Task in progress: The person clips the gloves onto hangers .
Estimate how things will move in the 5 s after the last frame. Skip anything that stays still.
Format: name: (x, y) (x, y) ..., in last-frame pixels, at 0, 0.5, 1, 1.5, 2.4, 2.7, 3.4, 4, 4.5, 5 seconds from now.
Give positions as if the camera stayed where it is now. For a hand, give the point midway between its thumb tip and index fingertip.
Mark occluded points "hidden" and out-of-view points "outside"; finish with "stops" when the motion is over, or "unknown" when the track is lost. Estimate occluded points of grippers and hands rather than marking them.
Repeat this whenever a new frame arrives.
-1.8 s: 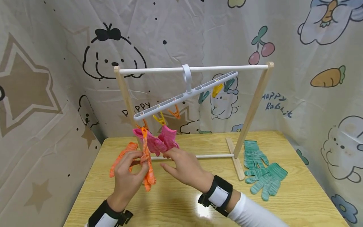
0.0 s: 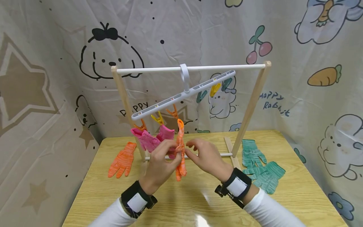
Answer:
right hand: (182, 147) (189, 141) (192, 132) (189, 122) (172, 112) (169, 114) (168, 114) (169, 113) (172, 111) (173, 110)

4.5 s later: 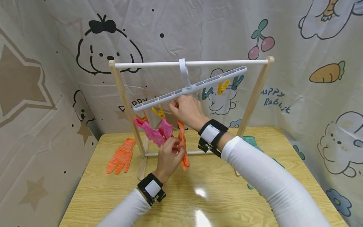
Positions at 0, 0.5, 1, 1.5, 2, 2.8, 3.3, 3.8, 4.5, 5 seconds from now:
orange knit glove: (183, 144) (180, 140) (181, 139) (181, 138) (181, 138) (180, 136) stops
left hand: (179, 144) (176, 140) (176, 139) (177, 138) (177, 138) (176, 136) stops

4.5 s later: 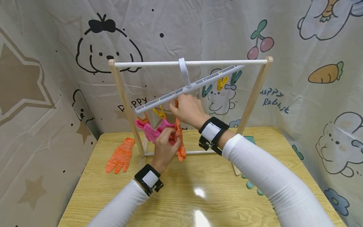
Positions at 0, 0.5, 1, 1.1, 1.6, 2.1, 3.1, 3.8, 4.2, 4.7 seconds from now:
left hand: (175, 134) (174, 135) (173, 134) (173, 134) (172, 133) (171, 132) (173, 138) (174, 145) (175, 152) (176, 159)
right hand: (172, 108) (170, 109) (168, 109) (168, 109) (169, 112) (176, 114) (181, 142) (181, 148) (183, 153) (185, 160)

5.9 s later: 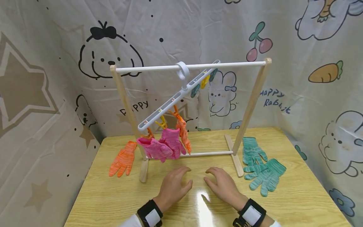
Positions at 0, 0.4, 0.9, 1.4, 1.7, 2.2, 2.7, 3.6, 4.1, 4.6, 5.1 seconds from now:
green knit glove: (267, 176) (267, 176) (267, 176) (267, 176) (267, 176) (267, 176) (266, 175) (266, 177) (266, 177) (264, 170) (261, 163)
left hand: (187, 173) (193, 176) (198, 178) (205, 182) (211, 187) (215, 191) (217, 192) (218, 191) (218, 189) (219, 184) (219, 179)
right hand: (201, 173) (208, 173) (220, 173) (233, 175) (241, 175) (257, 174) (266, 170) (265, 175) (267, 173) (265, 168) (263, 163)

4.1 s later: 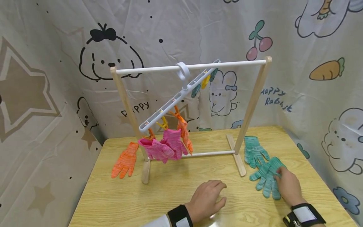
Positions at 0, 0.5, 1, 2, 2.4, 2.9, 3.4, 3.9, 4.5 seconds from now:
green knit glove: (269, 176) (267, 169) (264, 162) (253, 152) (246, 148) (242, 148) (238, 147) (234, 145) (228, 140)
left hand: (220, 189) (221, 183) (221, 178) (218, 164) (217, 158) (215, 150) (213, 141) (214, 133) (215, 122)
right hand: (269, 172) (267, 168) (265, 162) (255, 155) (248, 151) (244, 151) (239, 150) (235, 147) (230, 143)

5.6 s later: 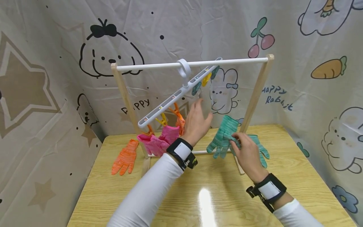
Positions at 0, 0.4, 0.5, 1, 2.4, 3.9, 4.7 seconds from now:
green knit glove: (224, 136) (225, 135) (225, 135) (223, 135) (220, 136) (216, 135) (212, 135)
white plastic clip hanger: (185, 88) (186, 89) (187, 89) (187, 89) (189, 92) stops
left hand: (202, 105) (198, 102) (197, 102) (196, 99) (206, 100) (208, 103) (203, 105)
right hand: (225, 138) (226, 137) (226, 137) (225, 137) (222, 139) (218, 137) (215, 138)

